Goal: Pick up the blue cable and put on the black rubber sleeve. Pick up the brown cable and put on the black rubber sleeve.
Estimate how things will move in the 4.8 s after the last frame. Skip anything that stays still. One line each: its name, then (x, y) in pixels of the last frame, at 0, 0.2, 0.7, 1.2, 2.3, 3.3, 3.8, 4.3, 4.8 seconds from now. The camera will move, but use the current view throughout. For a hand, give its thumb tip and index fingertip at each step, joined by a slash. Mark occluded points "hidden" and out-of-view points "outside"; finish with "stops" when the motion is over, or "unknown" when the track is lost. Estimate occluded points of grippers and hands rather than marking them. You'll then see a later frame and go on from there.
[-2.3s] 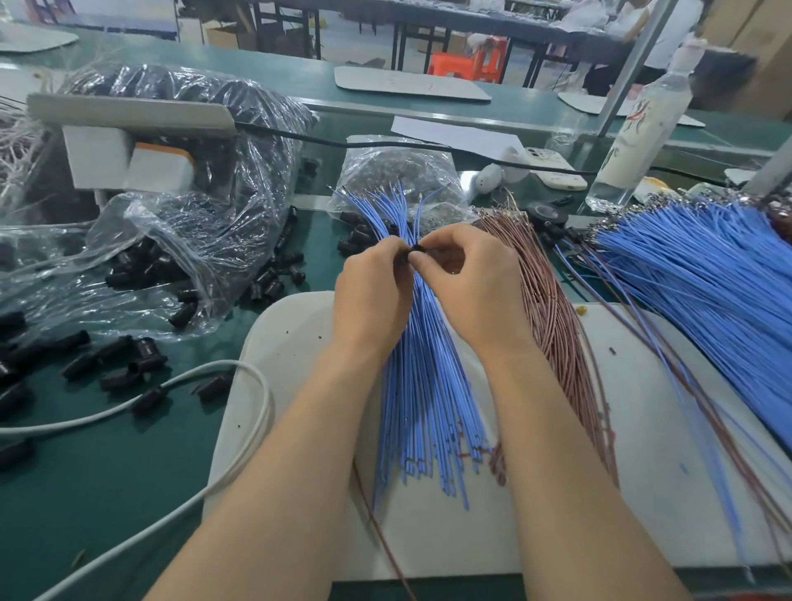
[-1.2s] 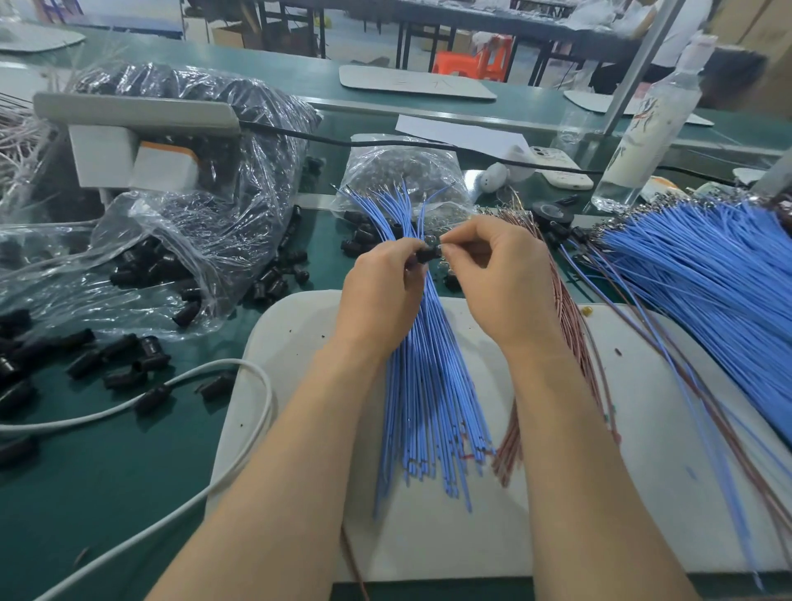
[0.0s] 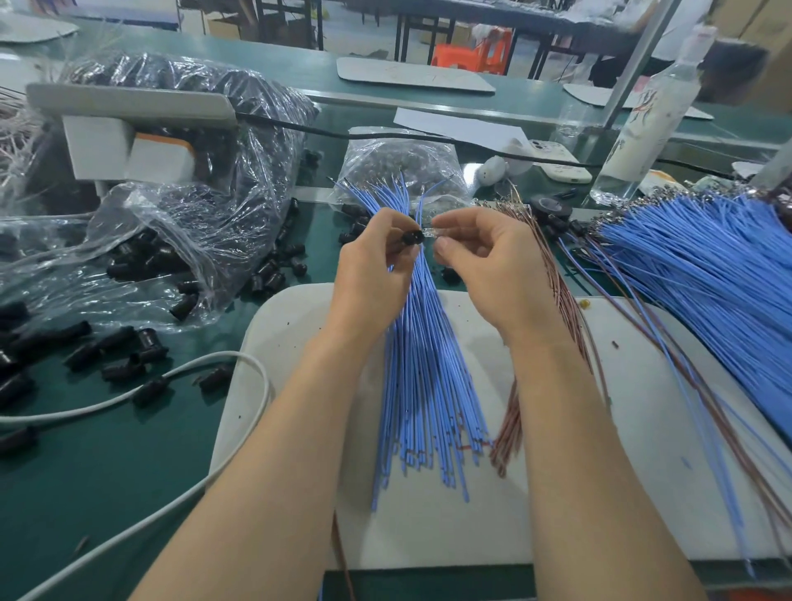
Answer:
black rubber sleeve: (412, 237) (415, 239) (427, 246) (433, 253) outside hidden hidden hidden hidden
blue cable: hidden hidden (327, 312) (319, 322) (696, 144) hidden hidden hidden hidden
brown cable: (339, 545) (339, 546) (339, 559) (334, 532) (701, 161) hidden hidden hidden hidden
small metal spring: (429, 233) (428, 234) (436, 241) (444, 248) hidden hidden hidden hidden hidden
black rubber sleeve: hidden hidden hidden hidden hidden hidden hidden (369, 220) (385, 231)
left hand: (409, 249)/(419, 233) (412, 250)/(423, 236) (424, 253)/(439, 238) (434, 256)/(440, 243) outside (441, 144)/(449, 134) (236, 127)/(240, 114) (277, 148)/(280, 139) (285, 158)/(288, 148)
right hand: (442, 242)/(431, 223) (439, 232)/(428, 222) (445, 236)/(438, 232) (448, 242)/(445, 239) (718, 203)/(680, 213) (469, 204)/(464, 204) (354, 234)/(326, 217) (374, 223)/(364, 210) (376, 203)/(373, 200)

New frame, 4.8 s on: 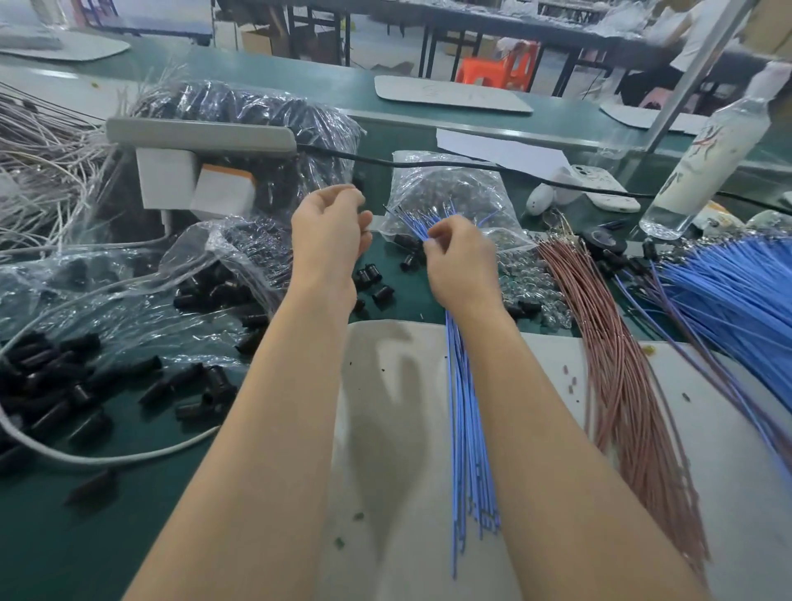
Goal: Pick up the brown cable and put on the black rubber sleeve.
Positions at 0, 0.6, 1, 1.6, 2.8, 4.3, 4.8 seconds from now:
black rubber sleeve: (443, 266) (471, 286) (443, 270) (494, 288) (483, 289) (473, 275) (473, 271)
blue cable: hidden hidden (488, 357) (610, 277) (619, 250) (460, 481) (469, 481)
left hand: (352, 196)/(356, 186) (473, 283)/(479, 288) (450, 277)/(443, 271) (501, 292)/(498, 296) (483, 295)/(490, 283) (473, 280)/(479, 282) unknown
right hand: (434, 238)/(429, 234) (506, 288)/(501, 286) (479, 319)/(486, 337) (638, 270)/(644, 266) (596, 250)/(583, 254) (484, 281)/(484, 300) (483, 302)/(482, 305)

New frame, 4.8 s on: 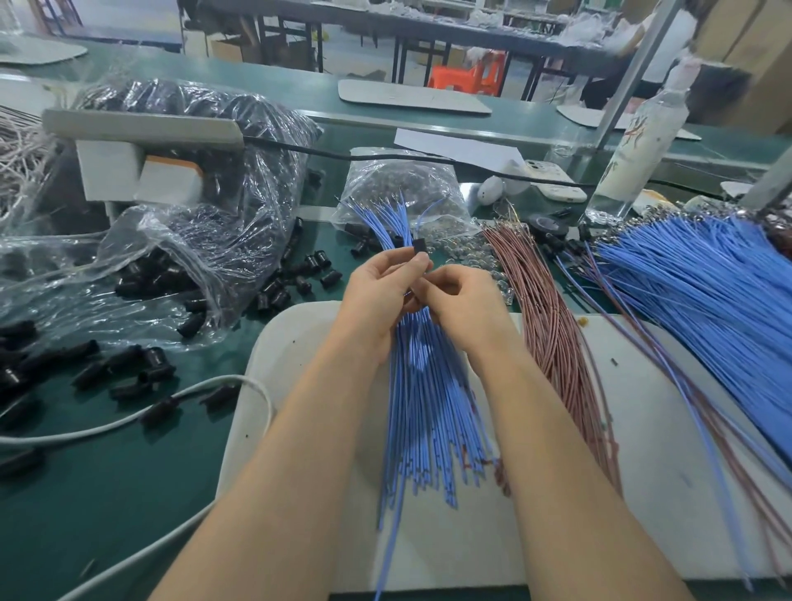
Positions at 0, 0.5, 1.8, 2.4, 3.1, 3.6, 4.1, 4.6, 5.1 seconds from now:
black rubber sleeve: (407, 248) (405, 243) (414, 244) (386, 257) (450, 252) (474, 276) (443, 264) (441, 268) (437, 275)
blue cable: (408, 446) (405, 443) (404, 442) (389, 436) (422, 432) (426, 433) (409, 433) (406, 432) (389, 438)
brown cable: hidden hidden hidden (545, 341) (587, 209) (542, 219) (541, 244) (563, 247) (600, 247)
right hand: (419, 277)/(418, 280) (404, 289)/(403, 298) (418, 271)/(415, 278) (527, 277)/(547, 274) (572, 224)/(573, 219) (525, 232)/(526, 240) (447, 264)/(433, 272) (474, 251)/(474, 250) (494, 244)/(492, 243)

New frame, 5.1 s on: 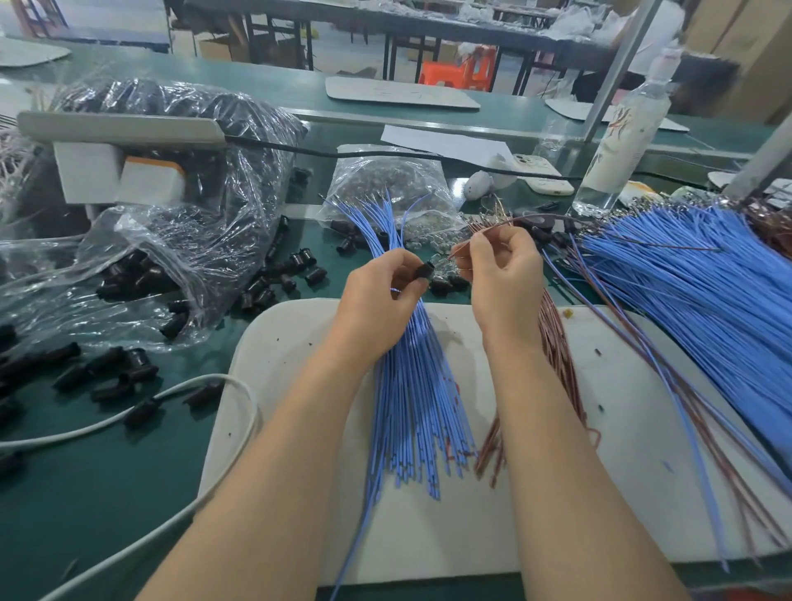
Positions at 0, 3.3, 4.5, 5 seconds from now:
black rubber sleeve: (422, 270) (394, 241) (401, 248) (406, 250)
blue cable: (377, 434) (364, 472) stops
brown cable: (582, 239) (396, 434) (398, 431) (400, 429)
left hand: (420, 279)/(426, 273) (395, 249)/(396, 248) (404, 249)/(403, 251) (409, 254)/(407, 253)

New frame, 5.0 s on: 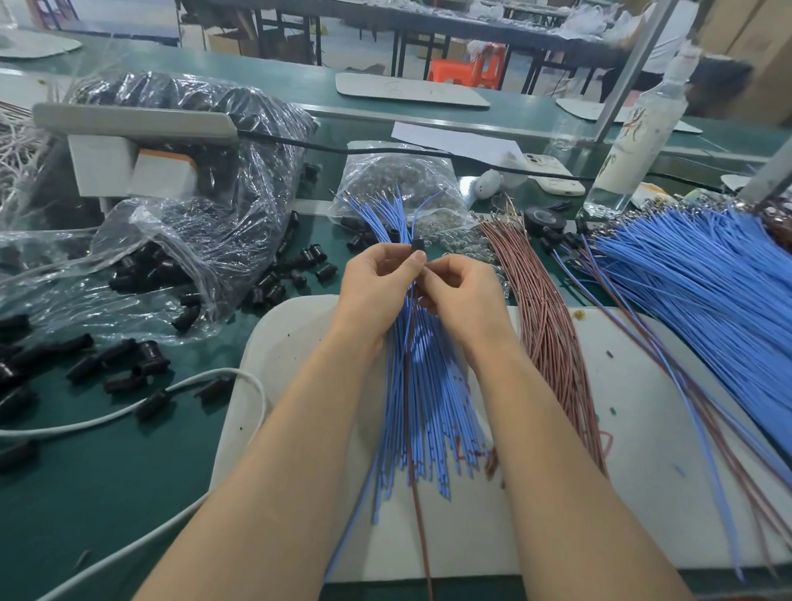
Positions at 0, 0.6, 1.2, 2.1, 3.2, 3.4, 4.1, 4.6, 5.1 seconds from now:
black rubber sleeve: (417, 248) (415, 241) (437, 253) (432, 256) (435, 258) (433, 257) (415, 248) stops
blue cable: (372, 465) (368, 449) (371, 436) (370, 440) (369, 427) (370, 424) (366, 411) stops
brown cable: (408, 427) (407, 425) (413, 425) (414, 429) (419, 427) stops
left hand: (420, 251)/(419, 251) (416, 248)/(415, 246) (432, 270)/(442, 250) (426, 273)/(438, 255) (429, 275)/(445, 255) (428, 276)/(444, 255) (416, 258)/(425, 241) stops
right hand: (430, 265)/(420, 268) (417, 269)/(413, 278) (448, 266)/(438, 265) (447, 273)/(434, 275) (444, 275)/(432, 276) (443, 280)/(429, 279) (471, 260)/(461, 250) (461, 279)/(449, 267) (464, 272)/(461, 260)

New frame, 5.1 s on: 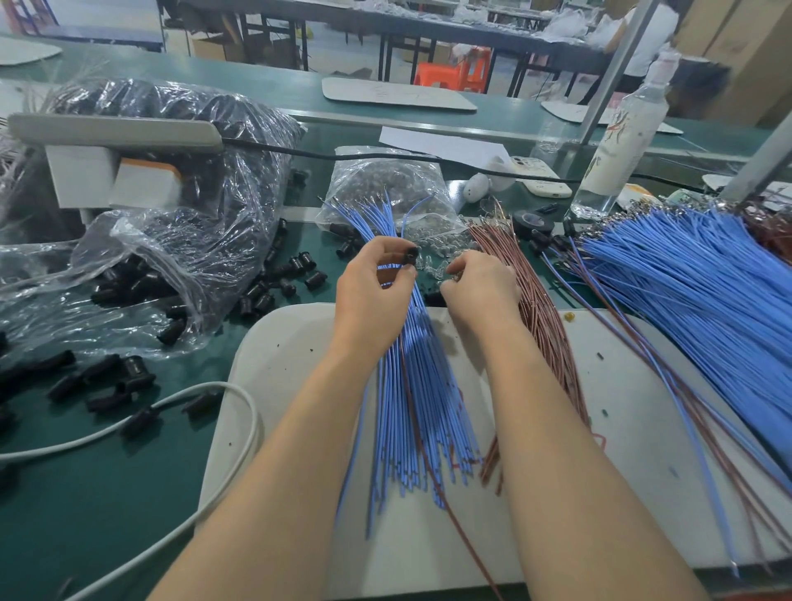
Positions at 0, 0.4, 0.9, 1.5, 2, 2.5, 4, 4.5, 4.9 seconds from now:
black rubber sleeve: (408, 255) (408, 260) (411, 261) (417, 262) (416, 256) (412, 261) (417, 269) (417, 264) (419, 260)
blue cable: (359, 419) (360, 421) (358, 419) (356, 437) hidden hidden (343, 445) (344, 444) hidden
brown cable: (418, 434) (418, 435) (418, 434) (418, 437) (415, 434) (414, 435) (401, 438) stops
small metal spring: (447, 275) (443, 248) (436, 260) (428, 260) (428, 259) (429, 256) (455, 256) (432, 260) (452, 252)
left hand: (408, 266)/(417, 249) (406, 269)/(415, 253) (408, 270)/(418, 255) (412, 274)/(425, 258) (410, 276)/(422, 273) (406, 264)/(417, 269) (419, 276)/(423, 267) (417, 273)/(424, 263) (422, 267)/(423, 252)
right hand: (454, 277)/(452, 265) (446, 257)/(443, 241) (444, 265)/(436, 251) (424, 266)/(424, 250) (409, 254)/(420, 251) (439, 255)/(435, 247) (463, 254)/(452, 244) (439, 253)/(437, 251) (459, 245)/(452, 244)

